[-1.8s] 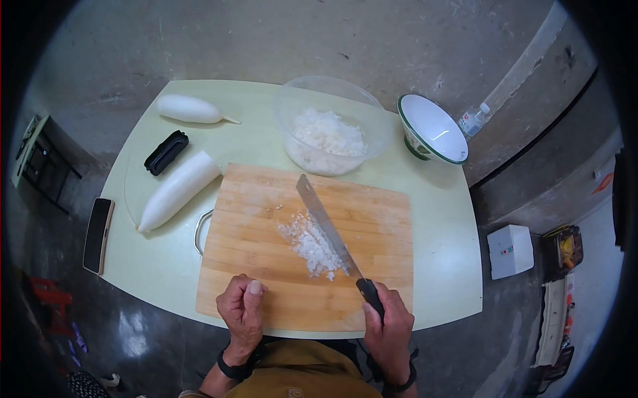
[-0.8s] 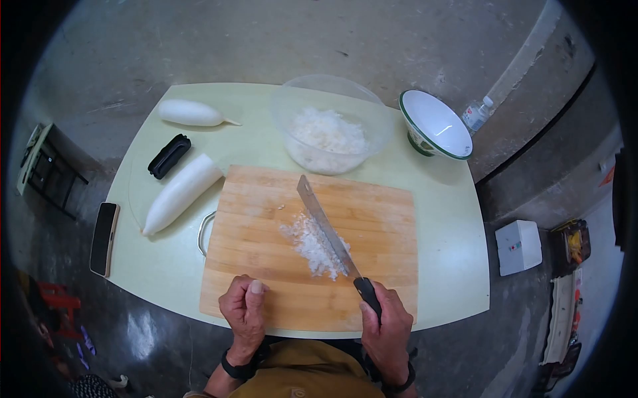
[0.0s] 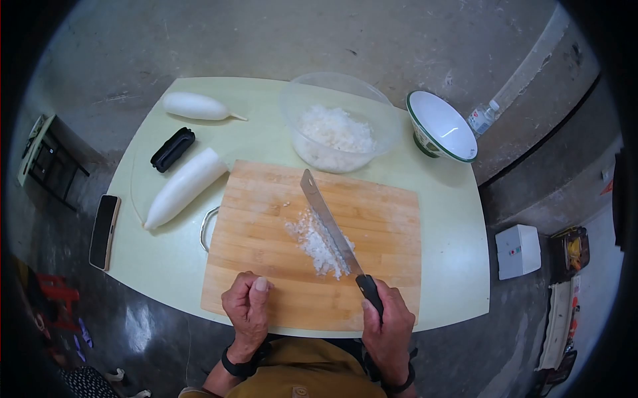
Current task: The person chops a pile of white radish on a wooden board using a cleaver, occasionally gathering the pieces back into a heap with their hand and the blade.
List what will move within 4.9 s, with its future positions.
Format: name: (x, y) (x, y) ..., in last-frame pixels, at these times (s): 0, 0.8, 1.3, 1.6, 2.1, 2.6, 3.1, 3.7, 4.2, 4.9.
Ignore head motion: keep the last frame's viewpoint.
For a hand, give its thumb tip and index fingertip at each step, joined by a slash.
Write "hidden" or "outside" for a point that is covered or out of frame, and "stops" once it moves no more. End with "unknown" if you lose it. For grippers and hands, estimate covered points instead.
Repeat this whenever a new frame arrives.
black-handled cleaver: (340, 243) (339, 245) (342, 245) (344, 246) (350, 247) (344, 249) (344, 251) (331, 253) stops

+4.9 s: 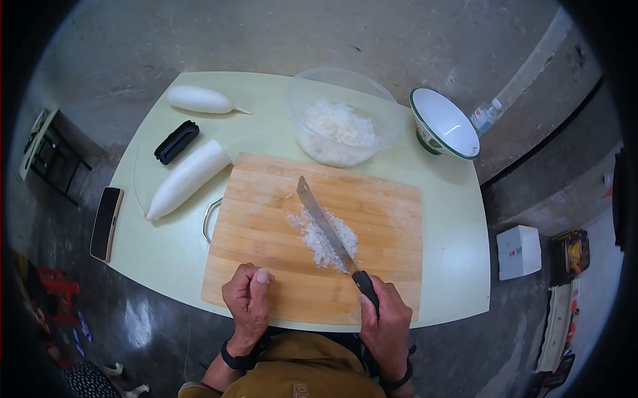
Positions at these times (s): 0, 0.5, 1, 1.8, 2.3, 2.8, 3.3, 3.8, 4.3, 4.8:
black-handled cleaver: (336, 244) (332, 245) (326, 245) (334, 243) (331, 243) (342, 239) (349, 234) (354, 232) (367, 228) (360, 233)
right hand: (366, 297)/(369, 275) (363, 297)/(366, 274) (358, 303)/(363, 279) (364, 294)/(367, 273) (362, 297)/(366, 275) (370, 293)/(374, 271) (376, 290)/(380, 269) (378, 288)/(384, 267) (387, 285)/(394, 265) (385, 288)/(391, 269)

